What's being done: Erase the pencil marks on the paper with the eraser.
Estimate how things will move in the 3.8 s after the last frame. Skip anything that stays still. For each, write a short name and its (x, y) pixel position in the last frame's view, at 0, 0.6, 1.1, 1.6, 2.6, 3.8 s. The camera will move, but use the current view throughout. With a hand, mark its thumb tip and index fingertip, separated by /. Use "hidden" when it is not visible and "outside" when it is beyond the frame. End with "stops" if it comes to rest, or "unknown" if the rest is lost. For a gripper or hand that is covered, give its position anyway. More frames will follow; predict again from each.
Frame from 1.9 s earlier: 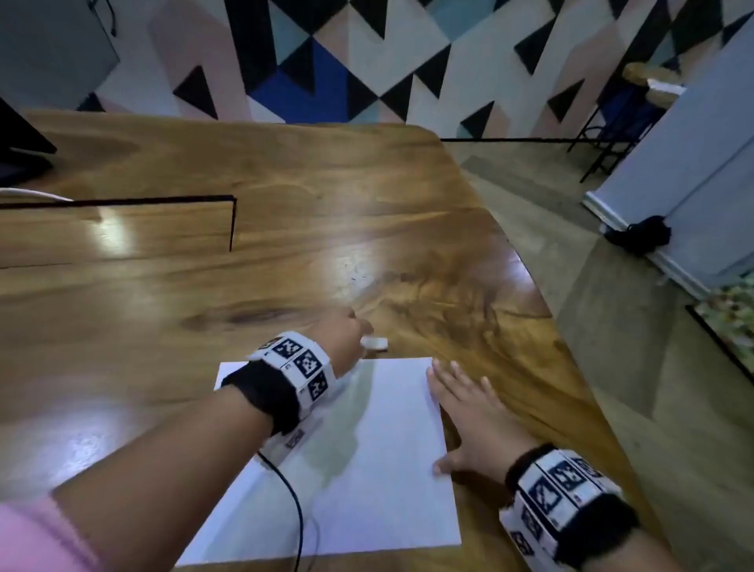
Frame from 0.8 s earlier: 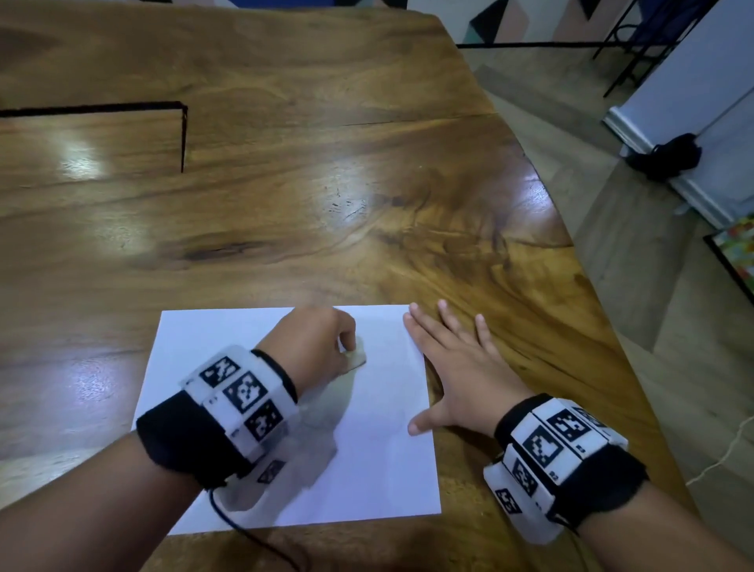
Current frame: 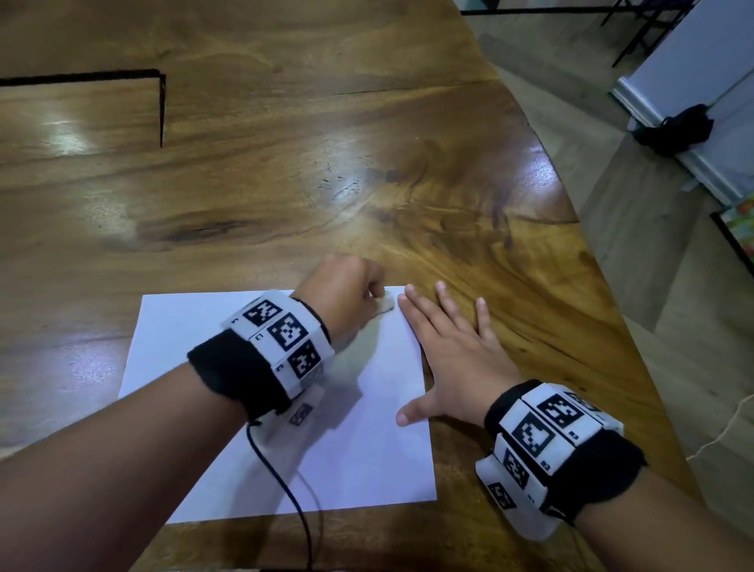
small white eraser: (384, 303) (386, 370) (390, 353) (377, 343) (372, 352) (368, 309)
left hand: (389, 295)/(382, 292) (378, 359)/(381, 365) (386, 336)/(388, 335) (373, 340)/(379, 330) (375, 339)/(385, 337) (377, 298)/(372, 293)

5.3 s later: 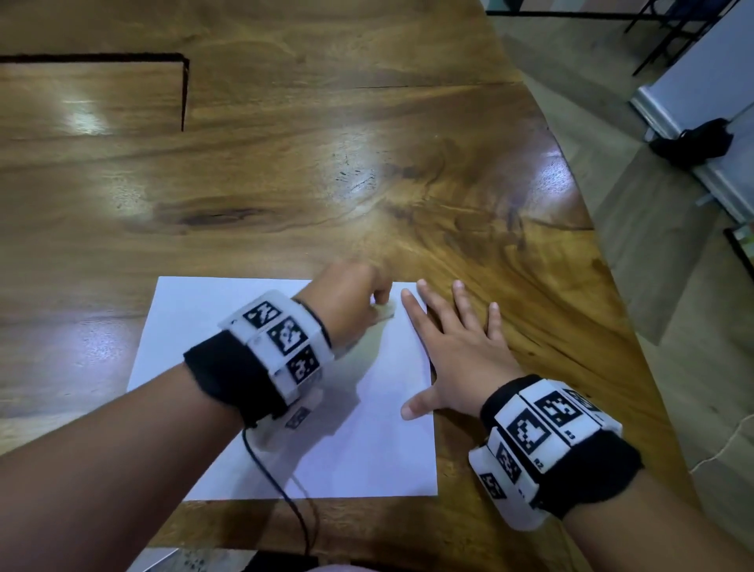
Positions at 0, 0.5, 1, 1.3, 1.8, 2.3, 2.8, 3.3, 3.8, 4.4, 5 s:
small white eraser: (384, 311) (375, 352) (398, 295) (393, 384) (389, 365) (398, 361) (408, 337) (400, 339) (385, 338) (371, 416) (368, 360)
left hand: (388, 301)/(385, 299) (378, 339)/(376, 342) (395, 288)/(400, 282) (395, 363)/(394, 368) (398, 348)/(392, 351) (404, 346)/(402, 342) (414, 327)/(409, 320) (407, 324)/(404, 322) (382, 324)/(383, 327) (369, 402)/(375, 404) (369, 346)/(372, 342)
right hand: (396, 416)/(406, 287) (403, 422)/(416, 282) (400, 420)/(410, 283) (401, 423)/(410, 286) (403, 424)/(410, 288) (402, 424)/(411, 288) (402, 425)/(411, 289) (403, 429)/(410, 288) (402, 427)/(410, 288) (376, 417)/(390, 287) (378, 419)/(391, 286)

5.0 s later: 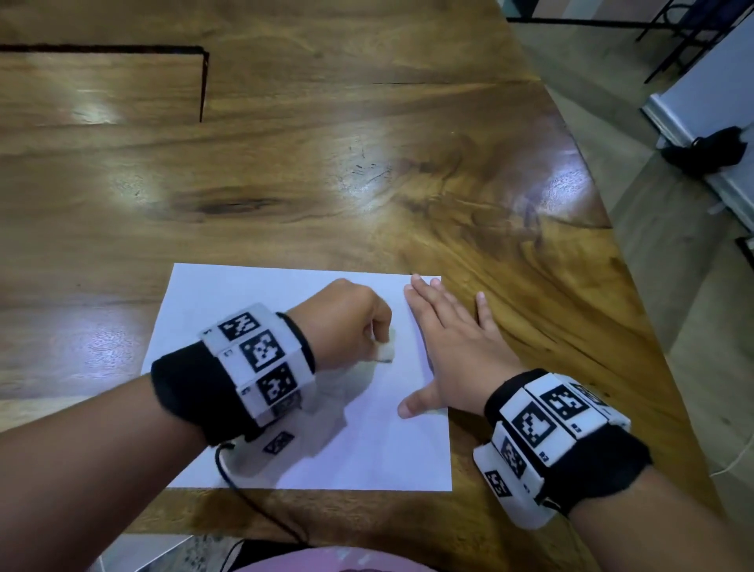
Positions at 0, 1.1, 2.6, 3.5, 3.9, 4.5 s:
small white eraser: (383, 351) (390, 294) (376, 359) (361, 362) (363, 346) (369, 374)
left hand: (384, 338)/(387, 334) (386, 283)/(392, 278) (375, 350)/(381, 353) (372, 355)/(365, 358) (372, 335)/(368, 339) (376, 358)/(375, 362)
right hand: (391, 412)/(407, 279) (390, 410)/(409, 278) (391, 415)/(408, 278) (374, 405)/(394, 277) stops

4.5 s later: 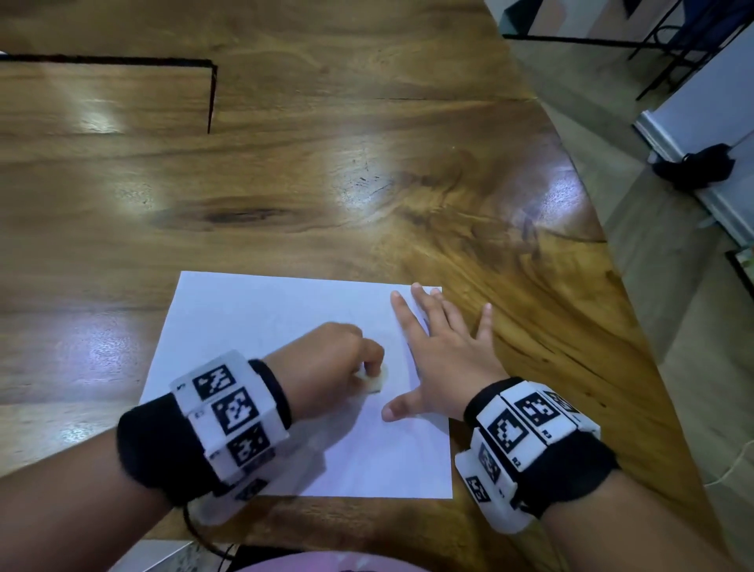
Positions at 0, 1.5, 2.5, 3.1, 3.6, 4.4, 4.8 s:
small white eraser: (372, 382) (368, 305) (385, 308) (369, 388) (371, 359) (374, 366) (401, 343)
white sheet of paper: (302, 380) (302, 380) (302, 380) (302, 380) (307, 352) stops
left hand: (379, 366)/(378, 370) (373, 297)/(375, 289) (390, 296)/(387, 293) (378, 375)/(379, 375) (377, 350)/(372, 344) (383, 356)/(379, 357) (412, 328)/(409, 320)
right hand: (377, 413)/(396, 287) (379, 421)/(394, 294) (379, 420)/(398, 291) (404, 453)/(423, 307) (393, 429)/(411, 294) stops

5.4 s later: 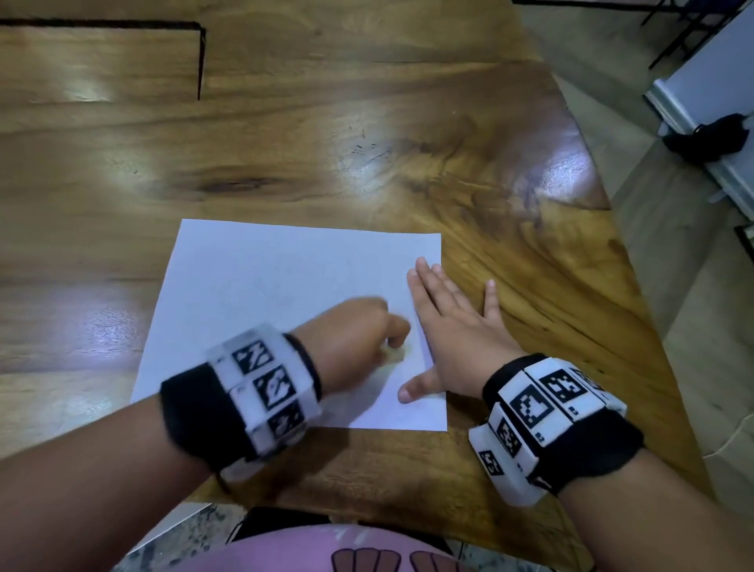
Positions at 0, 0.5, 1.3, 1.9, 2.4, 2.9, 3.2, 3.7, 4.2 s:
small white eraser: (394, 353) (388, 375) (420, 379) (412, 402) (403, 349) (372, 407) (370, 388) (347, 404) (349, 390)
left hand: (399, 339)/(397, 342) (396, 356)/(399, 356) (424, 363)/(423, 369) (415, 386)/(413, 389) (417, 345)/(411, 340) (364, 412)/(367, 412) (368, 371)/(373, 373) (352, 396)/(352, 401) (353, 375)/(357, 376)
right hand: (392, 399)/(412, 268) (414, 420)/(429, 280) (416, 423)/(429, 281) (414, 422)/(430, 281) (415, 421)/(429, 279) (411, 416)/(427, 277) (375, 412)/(387, 274) stops

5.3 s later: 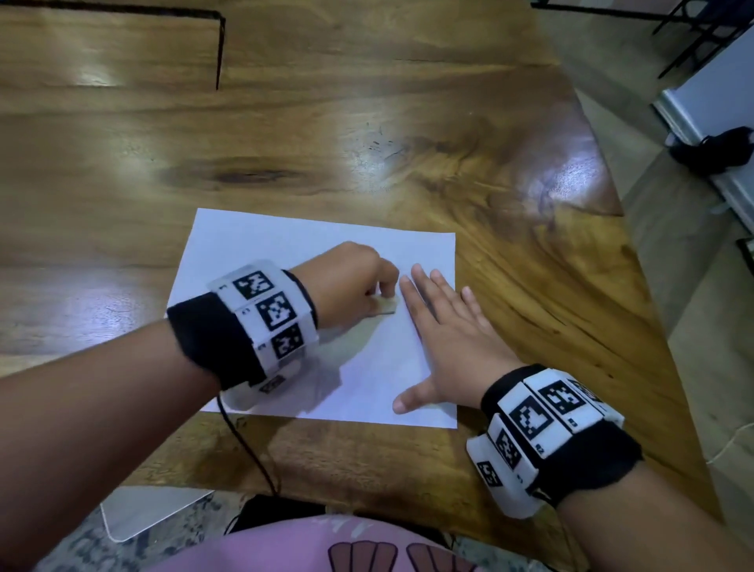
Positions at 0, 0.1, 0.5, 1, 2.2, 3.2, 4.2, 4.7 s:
small white eraser: (384, 305) (378, 326) (372, 303) (340, 385) (353, 385) (359, 391) (340, 386) (348, 385)
left hand: (401, 296)/(391, 289) (391, 323)/(379, 322) (384, 293)/(375, 289) (338, 381)/(342, 387) (360, 370)/(355, 372) (363, 383)/(362, 386) (348, 373)/(346, 378) (352, 364)/(358, 368)
right hand: (386, 408)/(402, 272) (387, 408)/(403, 272) (387, 409)/(403, 273) (374, 400)/(393, 267) (365, 403)/(392, 266) stops

